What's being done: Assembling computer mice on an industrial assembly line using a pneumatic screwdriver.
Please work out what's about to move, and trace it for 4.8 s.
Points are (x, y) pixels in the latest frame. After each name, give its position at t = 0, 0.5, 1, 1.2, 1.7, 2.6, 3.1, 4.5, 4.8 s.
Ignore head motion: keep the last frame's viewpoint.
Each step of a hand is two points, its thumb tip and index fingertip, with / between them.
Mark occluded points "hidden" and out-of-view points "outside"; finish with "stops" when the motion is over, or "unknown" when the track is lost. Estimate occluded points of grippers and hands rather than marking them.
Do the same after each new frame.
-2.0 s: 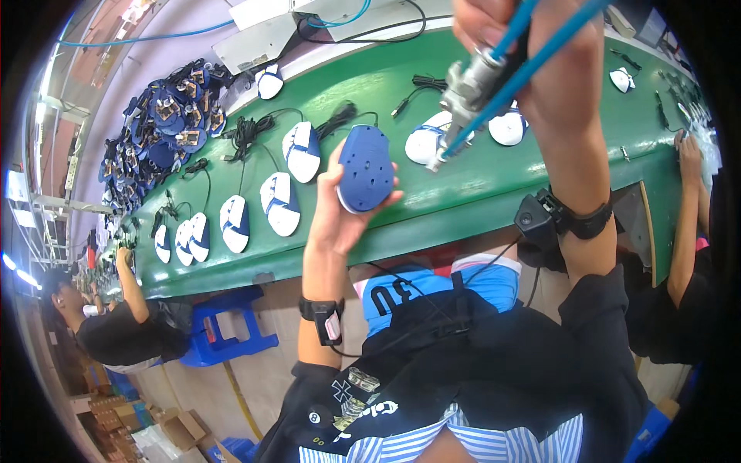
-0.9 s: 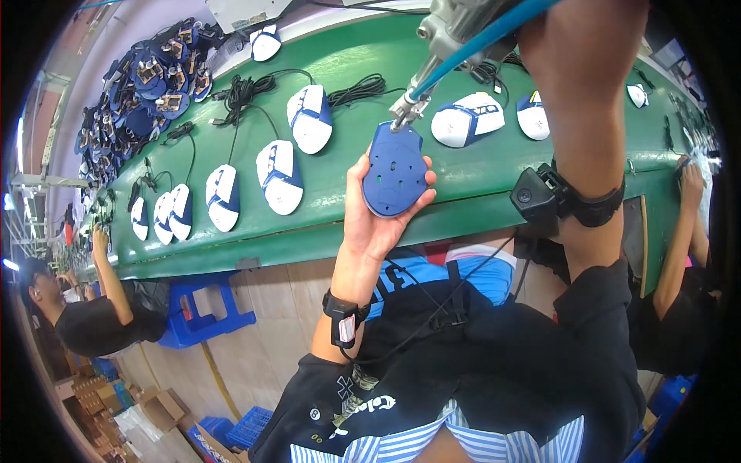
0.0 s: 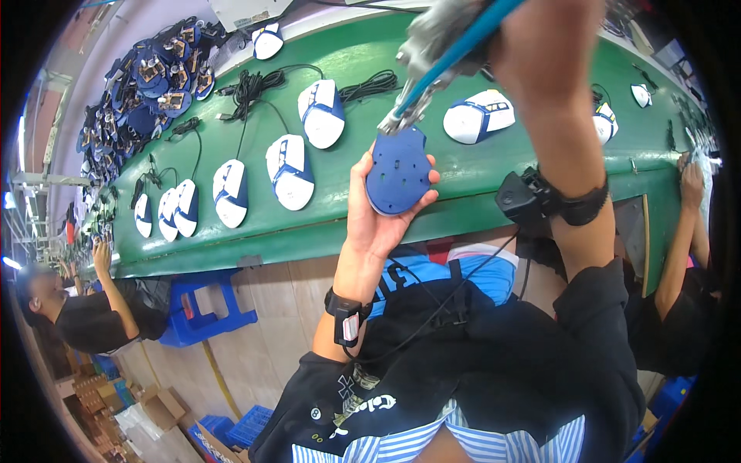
pneumatic screwdriver with blue hoses: (449, 29) (415, 102) (461, 102) (538, 123) (433, 106) (484, 126) (509, 192) (513, 220) (537, 212)
white and blue wired mouse: (398, 170) (399, 174) (403, 173) (404, 168) (410, 177) (406, 180) (409, 178) (420, 185) (431, 178)
left hand: (364, 152)/(412, 143) (365, 153)/(414, 144) (373, 156)/(416, 145) (372, 155)/(412, 143) (375, 153)/(422, 147) (370, 159)/(418, 147) (372, 159)/(414, 153) (389, 166)/(422, 147) (397, 160)/(432, 142)

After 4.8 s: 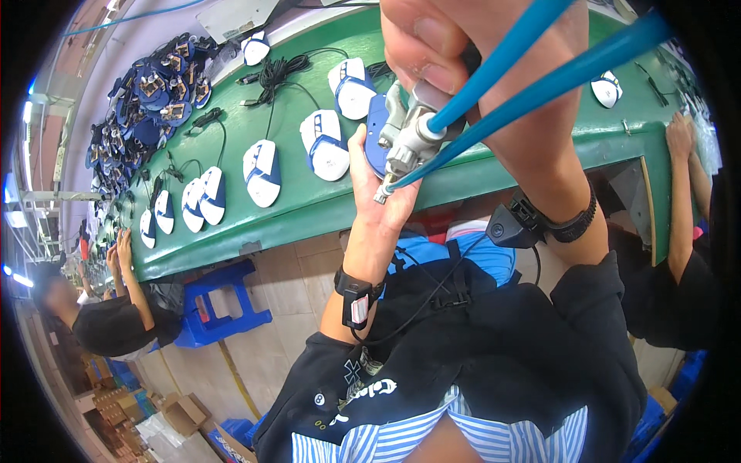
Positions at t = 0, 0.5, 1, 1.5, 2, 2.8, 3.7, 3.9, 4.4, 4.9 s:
pneumatic screwdriver with blue hoses: (431, 110) (438, 108) (551, 48) (527, 38) (526, 49) (568, 30) (487, 70) (476, 70) (597, 2) (627, 6)
white and blue wired mouse: (384, 137) (382, 121) (431, 110) (415, 98) (415, 98) (415, 98) (443, 115) (443, 112) (454, 76) (447, 69)
left hand: (360, 130)/(393, 110) (356, 132)/(378, 114) (438, 110)/(430, 100) (437, 137)/(435, 124) (429, 140)/(437, 132) (433, 111)/(405, 84) (414, 102)/(449, 99) (417, 98)/(451, 96) (430, 61)/(456, 56) (418, 28)/(461, 31)
right hand: (387, 38)/(363, 22) (400, 21)/(370, 9) unknown

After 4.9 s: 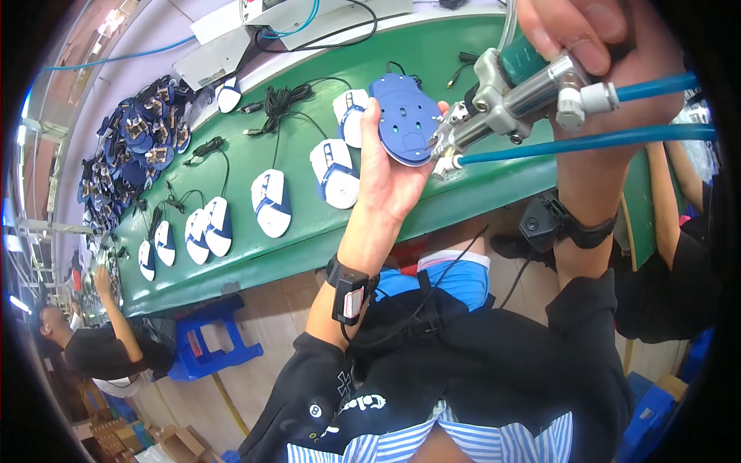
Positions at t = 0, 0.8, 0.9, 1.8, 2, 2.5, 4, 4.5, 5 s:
pneumatic screwdriver with blue hoses: (533, 75) (479, 127) (469, 132) (557, 92) (489, 94) outside outside outside outside
white and blue wired mouse: (405, 119) (420, 123) (422, 126) (437, 88) stops
white and blue wired mouse: (352, 117) (352, 117) (352, 117) (352, 117) (340, 111) (334, 88) (335, 83) (330, 80) (339, 79)
left hand: (370, 99)/(411, 90) (382, 104)/(418, 99) (385, 106)/(419, 103) (338, 140)/(286, 113) (397, 120)/(346, 87) (312, 81)/(351, 79) (315, 80)/(355, 79) (311, 77)/(349, 74) (317, 73)/(357, 77)

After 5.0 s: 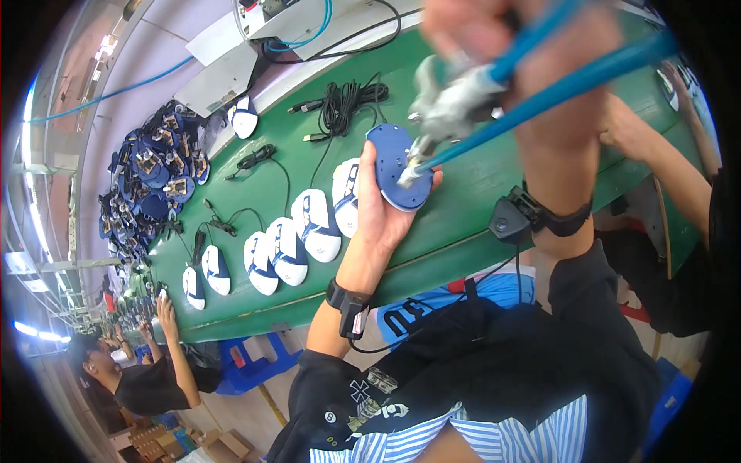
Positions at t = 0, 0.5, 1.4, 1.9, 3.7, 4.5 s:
pneumatic screwdriver with blue hoses: (469, 87) (457, 147) (572, 131) (463, 131) hidden hidden
white and blue wired mouse: (399, 168) (412, 174) (435, 184) (432, 181) (471, 172) (486, 131)
white and blue wired mouse: (348, 197) (348, 197) (348, 197) (348, 197) (348, 197) (374, 167)
left hand: (363, 143)/(410, 140) (367, 154)/(411, 145) (399, 150)/(451, 156) (404, 156)/(445, 152) (462, 162)/(478, 147) (435, 174)/(426, 145)
right hand: outside (373, 15)/(398, 25) outside/(613, 14) outside/(420, 3) unknown

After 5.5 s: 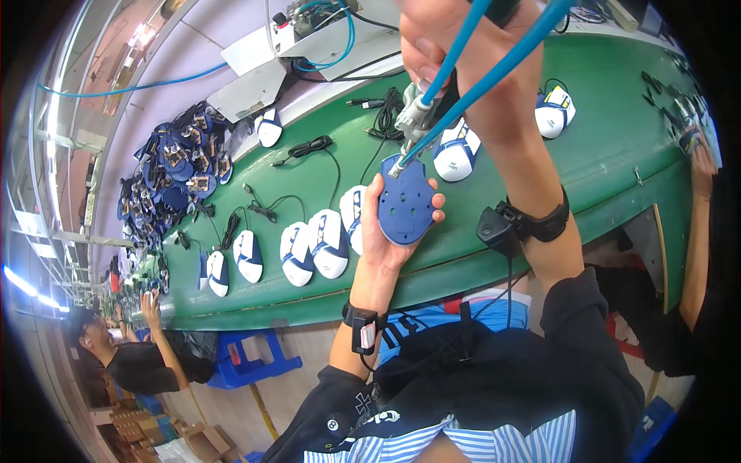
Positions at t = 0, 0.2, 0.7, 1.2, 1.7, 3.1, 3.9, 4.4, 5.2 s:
pneumatic screwdriver with blue hoses: (434, 98) (427, 105) (455, 86) (442, 101) (439, 134) (418, 134) (664, 113) hidden (644, 347)
white and blue wired mouse: (405, 200) (412, 201) (423, 199) (425, 200) (421, 205) (425, 199) (500, 208) (537, 211) (499, 238)
left hand: (373, 175)/(415, 166) (377, 176)/(419, 168) (392, 174)/(429, 168) (390, 175)/(425, 163) (387, 174)/(429, 169) (396, 178)/(437, 168) (482, 174)/(511, 166) (515, 183)/(543, 177) (475, 220)/(502, 200)
right hand: outside/(399, 4) (388, 15)/(392, 17) outside (397, 5)/(397, 18) outside (351, 27)/(343, 19) (657, 38)/(637, 19) unknown

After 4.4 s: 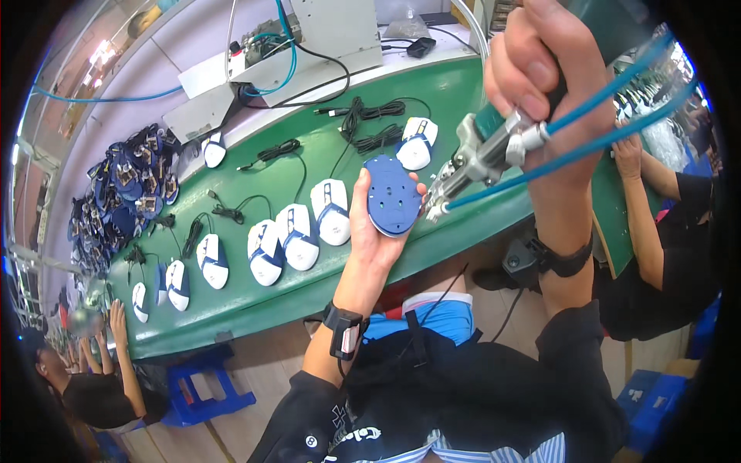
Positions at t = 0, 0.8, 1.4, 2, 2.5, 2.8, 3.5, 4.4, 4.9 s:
pneumatic screwdriver with blue hoses: (504, 127) (382, 214) (365, 229) (353, 259) (468, 230) (530, 170) (501, 133) (253, 197) (260, 194)
white and blue wired mouse: (391, 196) (370, 222) (363, 219) (364, 221) (369, 181) (413, 206) stops
white and blue wired mouse: (331, 212) (331, 212) (331, 212) (331, 212) (331, 212) (307, 203) (309, 213) (325, 245) (317, 253)
left hand: (358, 172)/(390, 166) (327, 205)/(353, 189) (315, 206)/(343, 199) (322, 205)/(351, 199) (381, 209)/(333, 171) (336, 222)/(316, 192) (319, 223)/(310, 187) (295, 231)/(330, 222) (289, 238)/(323, 230)
right hand: outside (383, 76)/(389, 84) (340, 55)/(349, 53) (314, 106)/(349, 108) (546, 61)/(498, 33) (541, 98)/(514, 56) (467, 50)/(474, 81) (186, 113)/(202, 99) (218, 133)/(228, 120)

